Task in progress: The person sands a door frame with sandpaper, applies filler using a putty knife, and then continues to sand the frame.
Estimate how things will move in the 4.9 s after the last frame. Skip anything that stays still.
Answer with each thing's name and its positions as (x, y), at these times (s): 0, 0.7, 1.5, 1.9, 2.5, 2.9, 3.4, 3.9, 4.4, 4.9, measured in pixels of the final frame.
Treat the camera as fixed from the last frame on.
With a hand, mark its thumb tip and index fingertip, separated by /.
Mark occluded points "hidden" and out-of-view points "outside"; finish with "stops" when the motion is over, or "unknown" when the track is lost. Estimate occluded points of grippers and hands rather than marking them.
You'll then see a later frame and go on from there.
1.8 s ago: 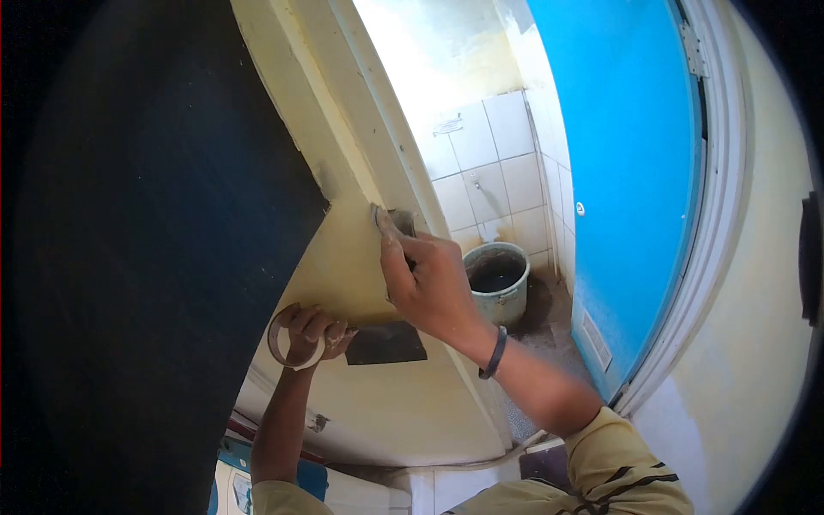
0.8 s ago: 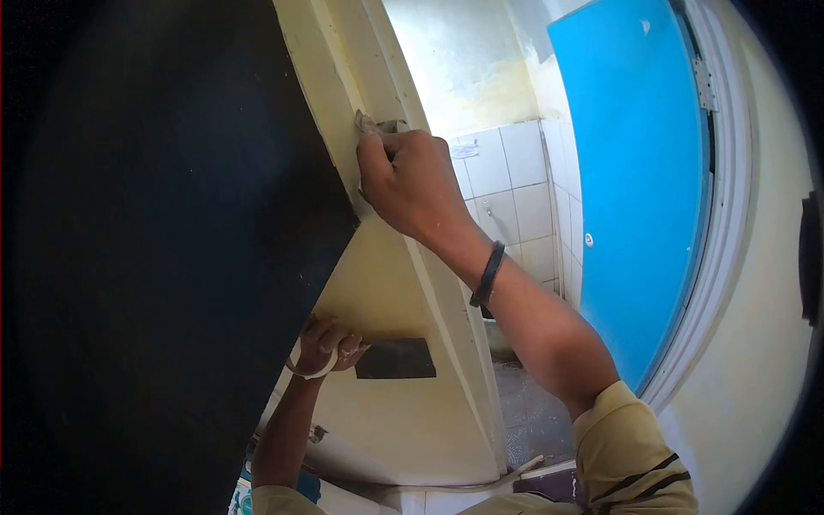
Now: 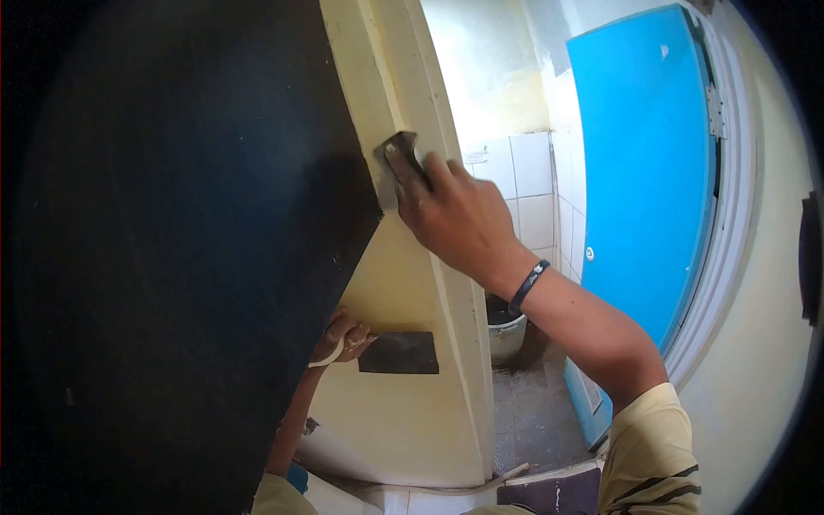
folded piece of sandpaper: (400, 153) (381, 117) (368, 71) (361, 51) (350, 37) (377, 93) (369, 91) (358, 54) outside (346, 1)
roll of masking tape: (324, 348) (332, 351) (339, 350) (336, 350) (334, 351) (381, 300) (382, 294) (393, 302) stops
flat dark sandpaper sheet: (398, 353) (396, 353) (396, 354) (395, 355) (397, 353) (476, 314) (482, 291) (488, 290) (490, 290) (495, 291)
left hand: (371, 333)/(361, 332) (375, 338)/(365, 326) (371, 335)/(363, 320) (367, 336)/(359, 328) (366, 332)/(355, 325) (442, 288)/(429, 298) (450, 272)/(437, 274) (457, 272)/(442, 280) (456, 279)/(447, 278) (457, 279)/(446, 279)
right hand: (411, 195)/(400, 157) (390, 161)/(401, 151) (381, 112)/(376, 90) (369, 83)/(384, 82) (360, 70)/(378, 75) (394, 129)/(410, 133) (380, 123)/(394, 122) (381, 77)/(386, 75) (344, 9)/(362, 13) outside

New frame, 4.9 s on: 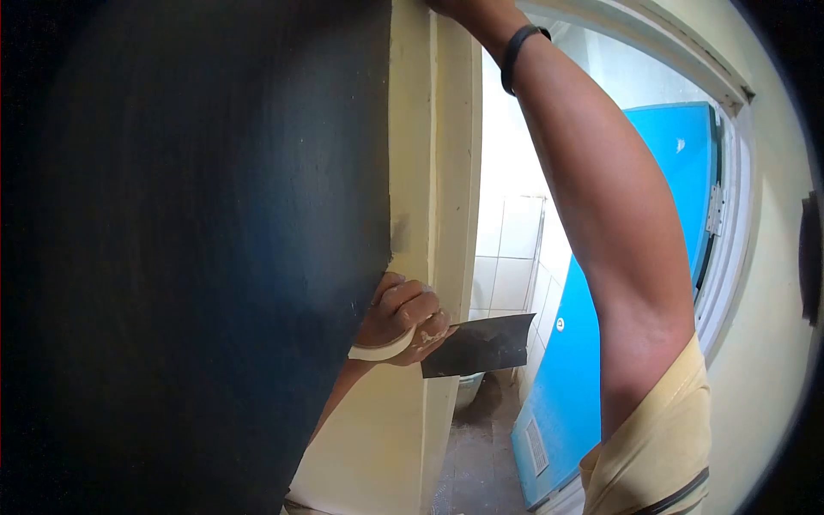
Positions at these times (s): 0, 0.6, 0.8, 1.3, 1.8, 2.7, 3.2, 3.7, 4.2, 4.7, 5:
folded piece of sandpaper: (418, 20) (425, 26) (411, 51) (415, 28) (400, 13) (418, 57) (413, 204) (417, 156) (421, 269) (434, 168) (430, 175)
right hand: outside (413, 13)/(420, 9) (430, 63)/(429, 63) (431, 44)/(428, 26) (418, 10)/(426, 6) (434, 70)/(430, 66) (446, 206)/(452, 214) (440, 180)/(452, 177) (455, 281)/(445, 266) (468, 202)/(459, 192) (469, 197)/(458, 184)

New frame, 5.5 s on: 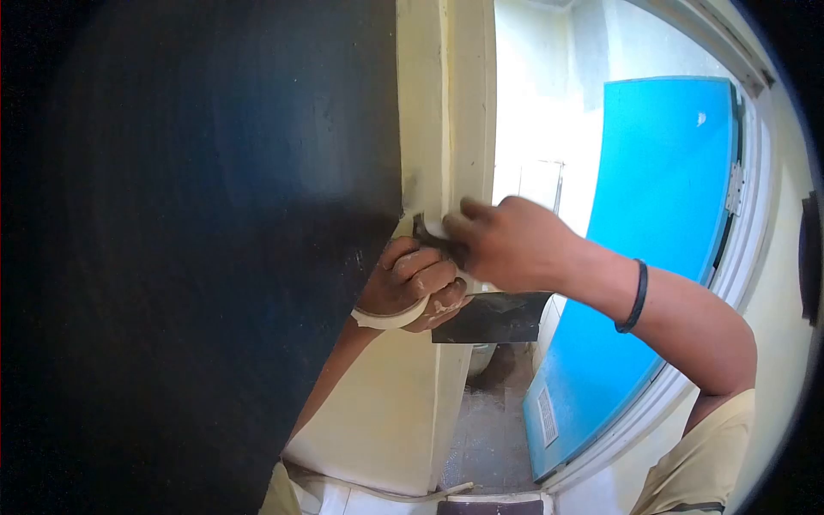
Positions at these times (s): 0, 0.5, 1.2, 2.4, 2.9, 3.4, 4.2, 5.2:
folded piece of sandpaper: (435, 236) (442, 135) (428, 185) (434, 215) (437, 217) (430, 213) (571, 155) (736, 469)
flat dark sandpaper sheet: (492, 318) (494, 318) (482, 324) (479, 329) (478, 330) (481, 330) (491, 324) (426, 300)
left hand: (458, 290)/(445, 297) (457, 289)/(444, 297) (452, 295)/(447, 296) (457, 295)/(441, 303) (457, 294)/(449, 299) (453, 295)/(443, 301) (461, 296)/(434, 303) (385, 275)/(378, 268)
right hand: (468, 241)/(463, 230) (479, 156)/(461, 147) (461, 225)/(463, 216) (468, 250)/(473, 244) (471, 258)/(477, 254) (463, 239)/(467, 238) (573, 195)/(574, 200) (694, 507)/(697, 501)

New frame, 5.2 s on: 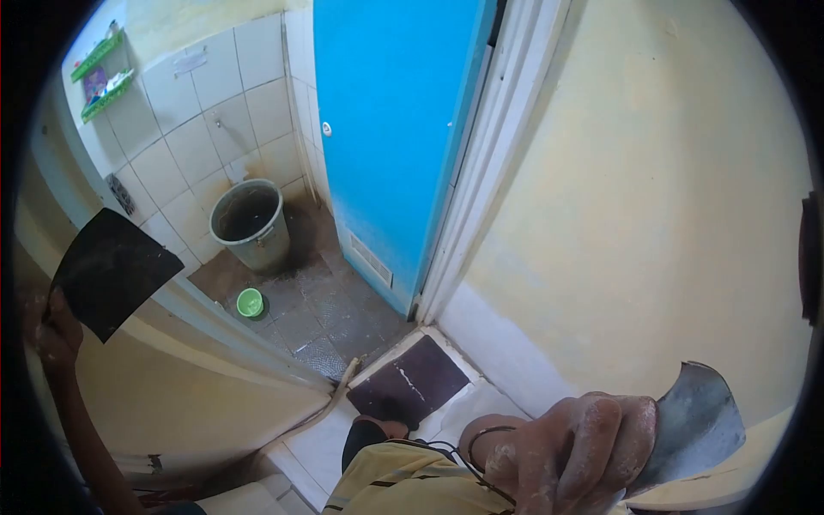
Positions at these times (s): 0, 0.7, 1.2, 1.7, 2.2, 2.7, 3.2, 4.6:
folded piece of sandpaper: (689, 425) (561, 206) (339, 114) hidden hidden hidden hidden hidden
roll of masking tape: hidden hidden hidden (62, 391) (62, 383) (83, 373) (83, 372) (81, 379)
flat dark sandpaper sheet: (115, 272) (126, 292) (124, 288) (129, 268) (128, 261) (139, 260) (132, 266) (140, 276)
left hand: (67, 288)/(58, 289) (59, 309)/(46, 318) (83, 326)/(72, 345) (93, 310)/(78, 320) (86, 305)/(73, 312) (108, 302)/(95, 310) (107, 301)/(97, 318) (102, 312)/(100, 334)
right hand: outside/(611, 504) (590, 203)/(550, 191) (355, 90)/(314, 112) unknown

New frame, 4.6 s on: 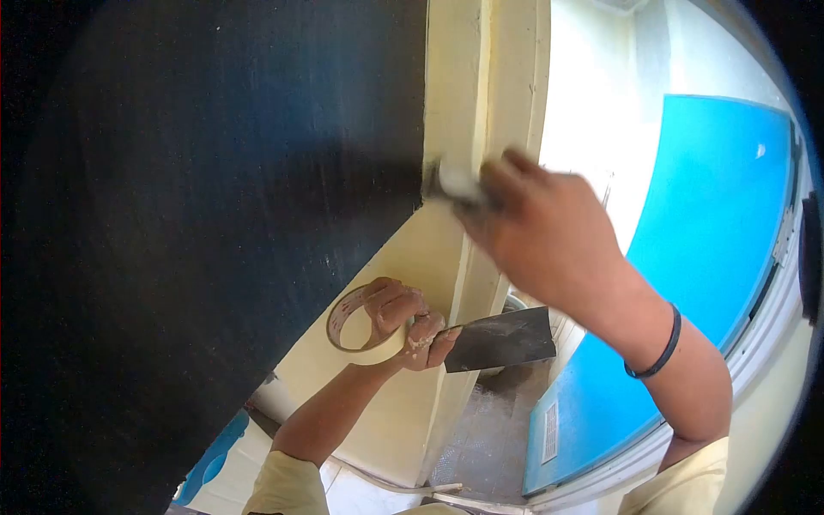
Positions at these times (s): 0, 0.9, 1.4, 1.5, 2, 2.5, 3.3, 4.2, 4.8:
folded piece of sandpaper: (456, 184) (458, 190) (456, 236) (454, 180) (467, 151) (647, 242) (688, 399) (551, 172) (474, 86)
left hand: (442, 322)/(424, 330) (450, 326)/(431, 332) (459, 322)/(433, 335) (456, 323)/(434, 331) (456, 321)/(432, 331) (448, 322)/(429, 321) (438, 324)/(427, 314) (437, 321)/(424, 319) (450, 318)/(436, 321)
right hand: (489, 227)/(499, 227) (503, 228)/(514, 231) (487, 263)/(483, 251) (498, 210)/(505, 206) (509, 181)/(508, 178) (664, 210)/(626, 198) (718, 408)/(660, 403) (540, 222)/(530, 178) (513, 127)/(510, 128)

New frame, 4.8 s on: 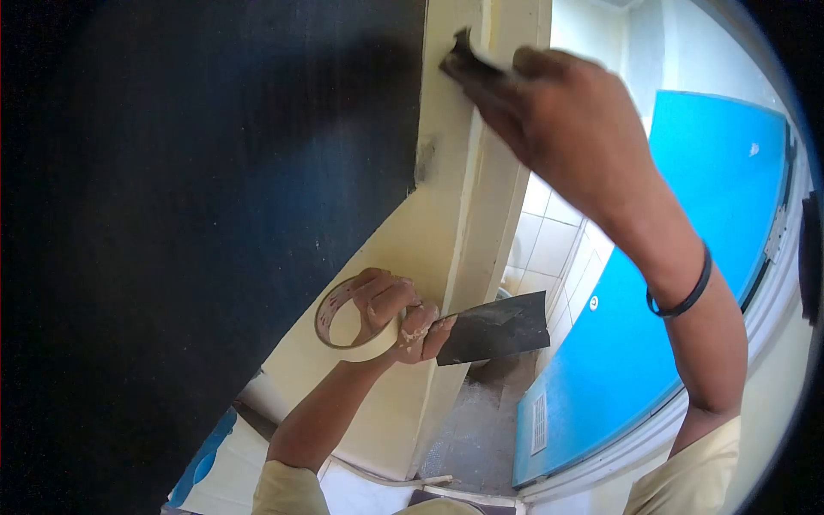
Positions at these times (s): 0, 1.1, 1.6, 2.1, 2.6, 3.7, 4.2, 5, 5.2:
folded piece of sandpaper: (472, 67) (469, 213) (466, 160) (466, 218) (447, 211) (463, 182) (458, 213) (468, 209) (461, 124)
flat dark sandpaper sheet: (493, 328) (492, 337) (495, 336) (472, 347) (459, 353) (483, 345) (459, 353) (469, 348) (493, 337)
left hand: (441, 310)/(426, 314) (458, 315)/(439, 318) stops
right hand: (513, 110)/(509, 112) (491, 241)/(490, 233) (495, 214)/(478, 191) (488, 260)/(480, 247) (476, 269)/(473, 258) (491, 240)/(482, 216) (484, 270)/(483, 265) (486, 244)/(494, 251) (493, 199)/(498, 204)

